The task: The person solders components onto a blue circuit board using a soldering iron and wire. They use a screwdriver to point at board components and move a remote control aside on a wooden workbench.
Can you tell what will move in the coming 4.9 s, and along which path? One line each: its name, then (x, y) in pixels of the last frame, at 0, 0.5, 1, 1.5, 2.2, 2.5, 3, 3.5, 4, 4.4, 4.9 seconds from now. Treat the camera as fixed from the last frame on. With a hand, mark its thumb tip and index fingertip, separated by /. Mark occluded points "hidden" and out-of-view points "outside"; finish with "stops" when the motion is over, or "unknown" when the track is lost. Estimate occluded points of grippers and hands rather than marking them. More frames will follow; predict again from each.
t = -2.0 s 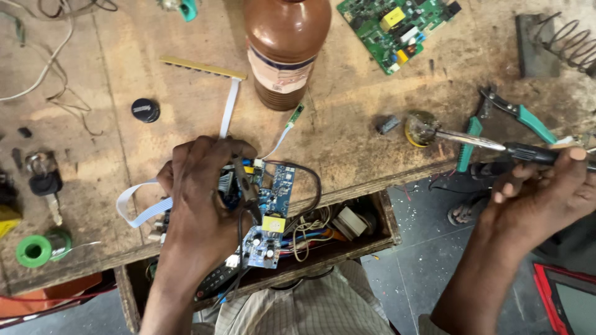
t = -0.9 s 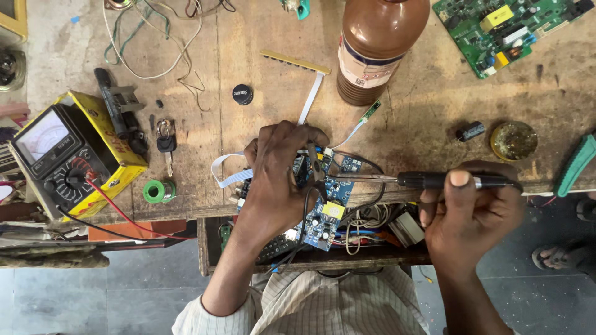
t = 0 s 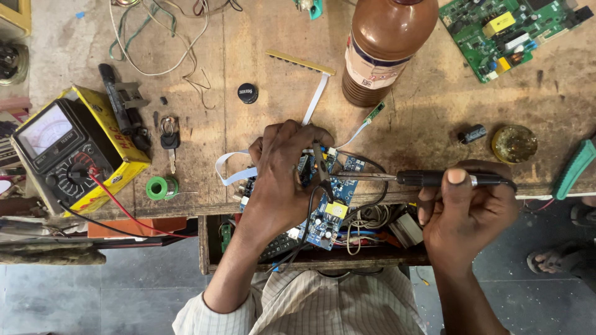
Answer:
black-handled soldering iron: (414, 178) (414, 177) (413, 190) (417, 195) (421, 192) (422, 187) (420, 184) (424, 179) (428, 175) (426, 174) (423, 179)
blue circuit board with ribbon cables: (315, 189) (314, 189) (314, 190) (313, 191) (310, 191) (309, 192) (306, 193) (303, 194) (285, 205) (283, 210) (283, 211)
slim grey corded tool: (322, 170) (322, 170) (322, 171) (323, 172) (322, 172) (322, 172) (321, 174) (318, 174) (262, 213) (265, 237) (281, 226)
left hand: (316, 189)/(327, 145) (327, 177)/(328, 144) (319, 185)/(328, 145) (317, 187)/(327, 146) (321, 185)/(326, 146) (327, 180)/(326, 144) (317, 185)/(323, 147) (322, 182)/(319, 147) (277, 198)/(279, 167) (289, 228)/(289, 198) (297, 223)/(297, 200)
right hand: (456, 173)/(453, 184) (459, 173)/(458, 182) (455, 192)/(456, 192) (462, 198)/(458, 197) (471, 195)/(469, 194) (473, 189)/(467, 198) (470, 182)/(468, 188) (471, 172)/(468, 184) (475, 165)/(479, 172) (472, 164)/(475, 171) (469, 169)/(471, 174)

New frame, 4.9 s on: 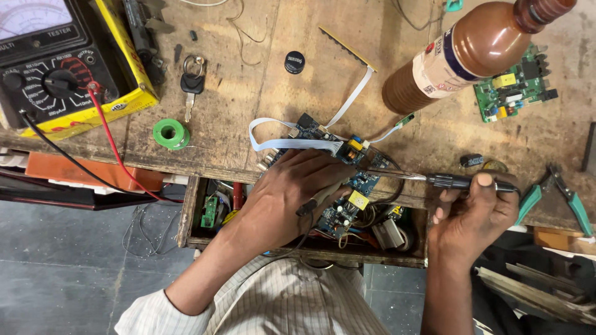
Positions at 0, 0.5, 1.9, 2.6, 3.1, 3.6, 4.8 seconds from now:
black-handled soldering iron: (439, 181) (436, 177) (436, 175) (433, 175) (435, 176) (453, 180) (431, 177)
blue circuit board with ribbon cables: (331, 179) (329, 177) (329, 176) (330, 175) (332, 173) (343, 167) (346, 164)
left hand: (344, 193)/(350, 170) (338, 191)/(348, 167) (337, 189)/(350, 164) (335, 190)/(349, 165) (331, 191)/(350, 165) (341, 182)/(356, 162) (347, 178)/(357, 159)
right hand: (485, 176)/(480, 182) (483, 173)/(478, 179) (483, 172)/(480, 177) (479, 172)/(476, 177) (480, 175)/(471, 183) (498, 180)/(487, 189) (473, 175)/(462, 189)

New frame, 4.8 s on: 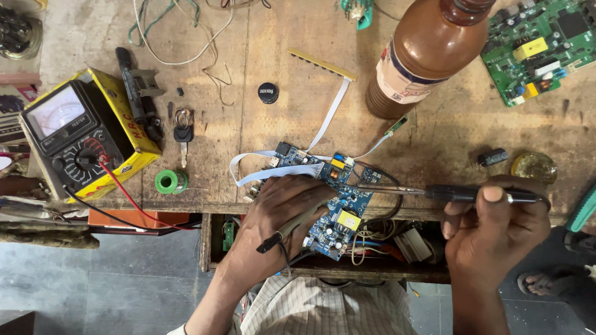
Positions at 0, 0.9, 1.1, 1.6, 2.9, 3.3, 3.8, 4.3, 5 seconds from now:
black-handled soldering iron: (441, 193) (430, 191) (429, 192) (429, 192) (492, 206) (518, 215) (471, 225) (372, 190) (373, 212)
blue circuit board with ribbon cables: (321, 199) (318, 199) (318, 198) (318, 198) (319, 205) (317, 207) (308, 211) (300, 220) (287, 183)
slim grey corded tool: (291, 226) (288, 226) (287, 225) (288, 225) (289, 223) (283, 227) (224, 321) (248, 299) (230, 252)
left hand: (321, 214)/(330, 193) (319, 213)/(328, 192) (318, 213)/(327, 193) (319, 213)/(327, 192) (319, 217)/(327, 194) (318, 221)/(326, 195) (261, 278)/(260, 263) (289, 264)/(264, 251) (268, 220)/(229, 207)
right hand: (491, 188)/(484, 203) (478, 186)/(476, 192) (478, 188)/(475, 194) (478, 187)/(476, 192) (549, 206)/(533, 209) (574, 228)/(549, 229) (542, 273)/(525, 234) (394, 217)/(383, 212) (390, 252)/(383, 232)

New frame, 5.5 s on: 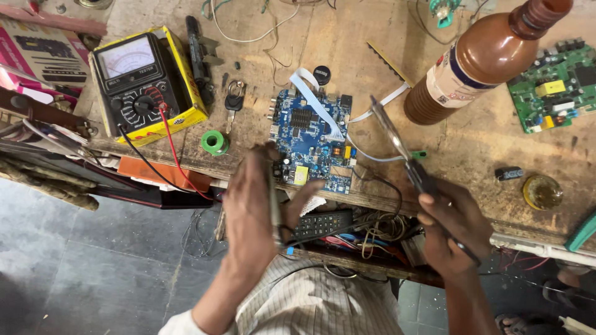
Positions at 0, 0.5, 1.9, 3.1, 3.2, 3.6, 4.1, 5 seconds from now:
black-handled soldering iron: (418, 175) (444, 180) (453, 178) (435, 168) (426, 165) (417, 154) stops
blue circuit board with ribbon cables: (313, 140) (335, 147) (336, 155) stops
slim grey corded tool: (274, 205) (276, 178) (276, 210) (306, 215) (302, 213) (296, 209) (300, 208) (304, 207)
left hand: (321, 174)/(277, 153) (315, 178)/(302, 138) (308, 184)/(310, 166) (317, 194)/(325, 170) (316, 191)/(322, 174) (314, 185)/(319, 171) (317, 186)/(323, 170) (321, 185)/(326, 169)
right hand: (422, 203)/(426, 193) (473, 218)/(476, 199) (516, 196)/(497, 187) (493, 168)/(477, 168) (483, 159)/(465, 163) (468, 143)/(451, 145) (469, 138)/(450, 143) (467, 137)/(446, 142)

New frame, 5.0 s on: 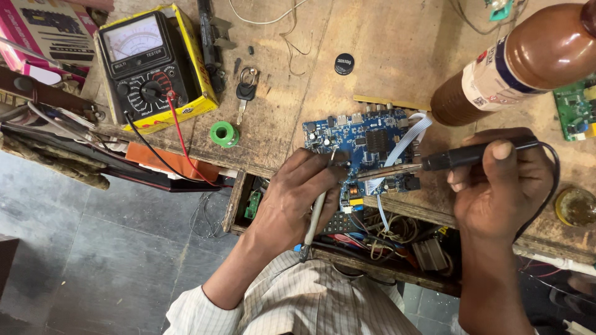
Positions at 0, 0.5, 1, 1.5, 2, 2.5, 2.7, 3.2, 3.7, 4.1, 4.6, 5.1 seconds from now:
black-handled soldering iron: (441, 161) (443, 163) (443, 163) (445, 163) (446, 162) (451, 164) (451, 164) (451, 165) (453, 165) (458, 158) (485, 155) (490, 173)
blue circuit board with ribbon cables: (357, 156) (356, 156) (357, 155) (359, 153) (360, 152) (364, 151) (365, 150) (366, 150) (367, 149) (361, 153) (357, 157) (357, 157)
slim grey corded tool: (316, 212) (312, 210) (318, 209) (321, 209) (324, 208) (335, 206) (339, 206) (341, 206) (341, 207) (310, 222) (294, 267) (294, 267)
left hand: (335, 190)/(342, 173) (332, 195)/(341, 174) (333, 197)/(341, 175) (333, 196)/(338, 181) (335, 197)/(341, 175) (339, 196)/(346, 171) (337, 194)/(342, 173) (340, 197)/(343, 174) (341, 195)/(342, 176) (341, 199)/(342, 179) (251, 158)/(227, 129) (228, 143)/(216, 120)
right hand: (501, 148)/(475, 151) (505, 149)/(477, 153) (509, 150)/(479, 155) (510, 151)/(480, 155) (512, 151)/(482, 156) (521, 154)/(487, 157) (522, 156)/(490, 156) (523, 157)/(491, 155) (522, 158)/(489, 160) (522, 155)/(488, 161) (564, 160)/(519, 164) (571, 176)/(524, 180)

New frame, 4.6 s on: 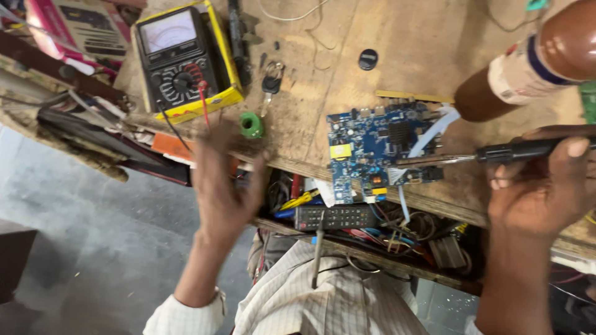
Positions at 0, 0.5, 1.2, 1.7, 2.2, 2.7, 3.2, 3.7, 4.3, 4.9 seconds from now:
black-handled soldering iron: (495, 154) (500, 171) (396, 165) (417, 141) (494, 155) (485, 160) (451, 155) (435, 151) stops
green solder wire spool: (250, 125) (233, 136) (328, 188) (327, 194) (321, 164) (334, 157) (336, 157) stops
left hand: (266, 155)/(245, 127) (244, 141)/(234, 119) (363, 197)/(346, 182) (352, 210)/(343, 200) (332, 175)/(345, 159) (340, 167)/(344, 160) (331, 168)/(344, 158) stops
right hand: (574, 157)/(530, 163) (582, 172)/(535, 177) (379, 222)/(407, 188) (407, 183)/(432, 165) (560, 192)/(546, 177) (562, 159)/(534, 162) (489, 139)/(481, 144) (460, 140)/(459, 143) (462, 142)/(460, 145) (463, 138)/(465, 144)

